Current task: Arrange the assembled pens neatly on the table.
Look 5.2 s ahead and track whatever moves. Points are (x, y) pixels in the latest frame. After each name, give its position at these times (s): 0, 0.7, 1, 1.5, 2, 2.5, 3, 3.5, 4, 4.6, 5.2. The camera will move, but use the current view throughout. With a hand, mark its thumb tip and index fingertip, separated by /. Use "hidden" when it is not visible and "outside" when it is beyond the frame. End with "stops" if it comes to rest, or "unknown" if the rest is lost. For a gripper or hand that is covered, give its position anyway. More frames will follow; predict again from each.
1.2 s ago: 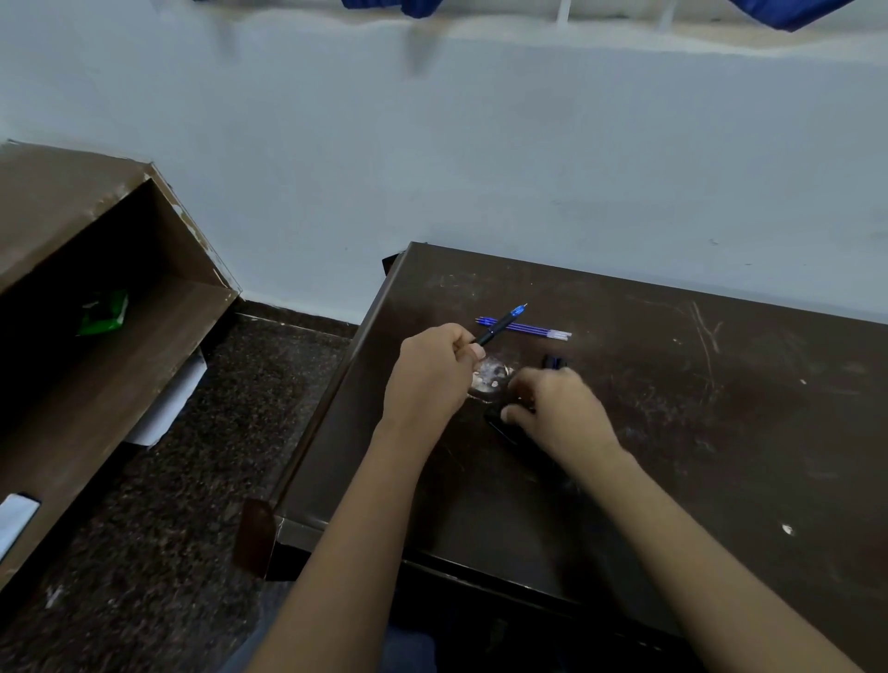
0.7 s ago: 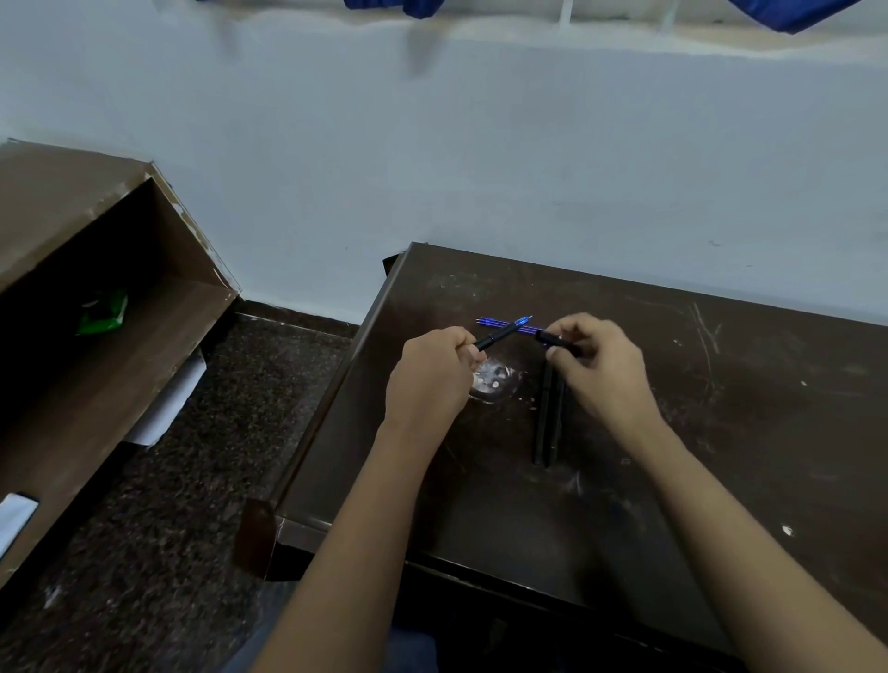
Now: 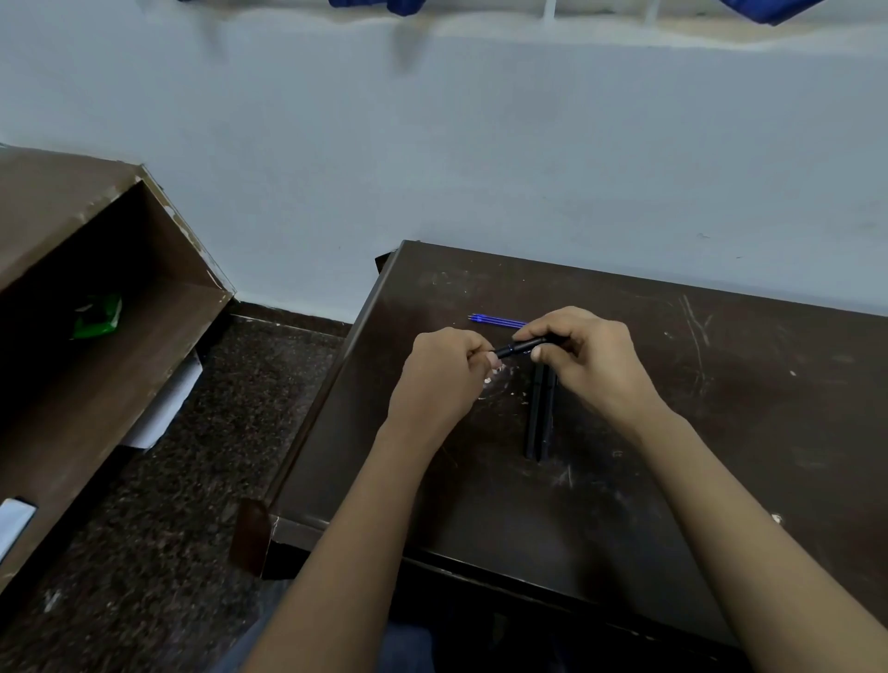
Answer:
black pen: (502, 352) (490, 352) (504, 372) (521, 383) (498, 377) (500, 378) (498, 392) stops
black pen cap: (537, 343) (505, 335) (509, 358) hidden hidden hidden hidden hidden hidden hidden hidden
bunch of blue pen refills: (508, 322) (508, 322) (508, 322) (508, 322) (508, 322) (508, 322) (508, 322) (513, 323) (568, 356) (631, 407) (635, 413)
left hand: (486, 345)/(490, 356) (474, 355)/(474, 361) (496, 376)/(488, 376) (518, 382)/(513, 359) (496, 394)/(488, 363) (491, 387)/(488, 362) (492, 386)/(487, 357) (496, 362)/(486, 344) (543, 376)/(545, 366) (613, 428)/(618, 405) (611, 419)/(616, 387)
right hand: (540, 351)/(517, 335) (565, 359)/(577, 327) (542, 409)/(567, 359) (529, 410)/(554, 359) (506, 402)/(530, 350) (508, 404)/(530, 355) (534, 381)/(551, 340) (543, 324)/(534, 306) (605, 370)/(594, 363) (647, 435)/(648, 429) (638, 450)/(635, 412)

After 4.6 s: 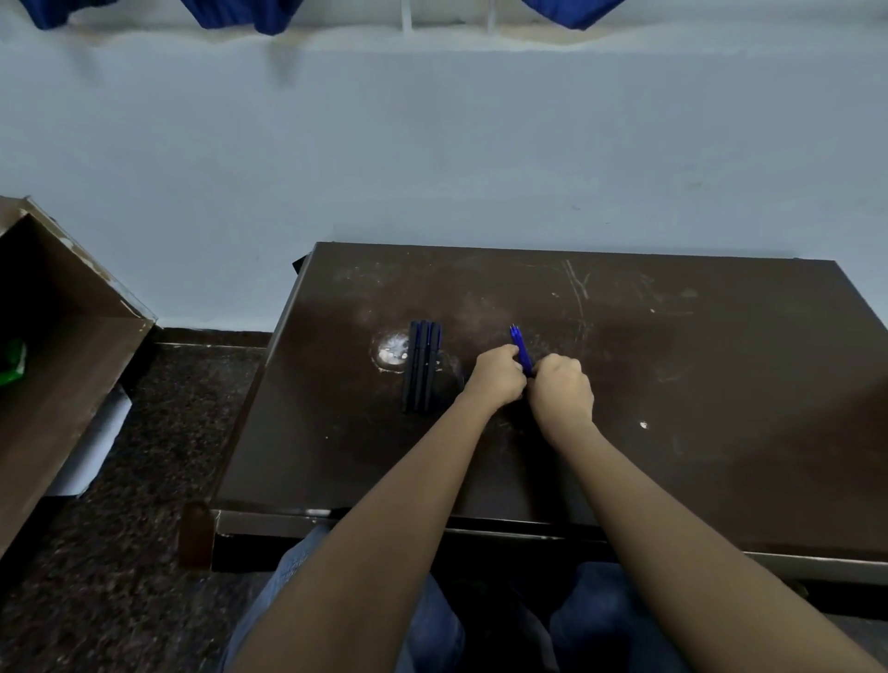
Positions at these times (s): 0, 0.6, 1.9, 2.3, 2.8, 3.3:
left hand: (513, 377)/(518, 359) (513, 370)/(516, 344) (522, 370)/(521, 337) (520, 367)/(520, 335) (521, 367)/(520, 334) (518, 363)/(513, 331)
right hand: (542, 378)/(545, 374) (535, 391)/(532, 361) (537, 406)/(530, 359) (538, 406)/(529, 358) (537, 406)/(530, 355) (534, 404)/(532, 346)

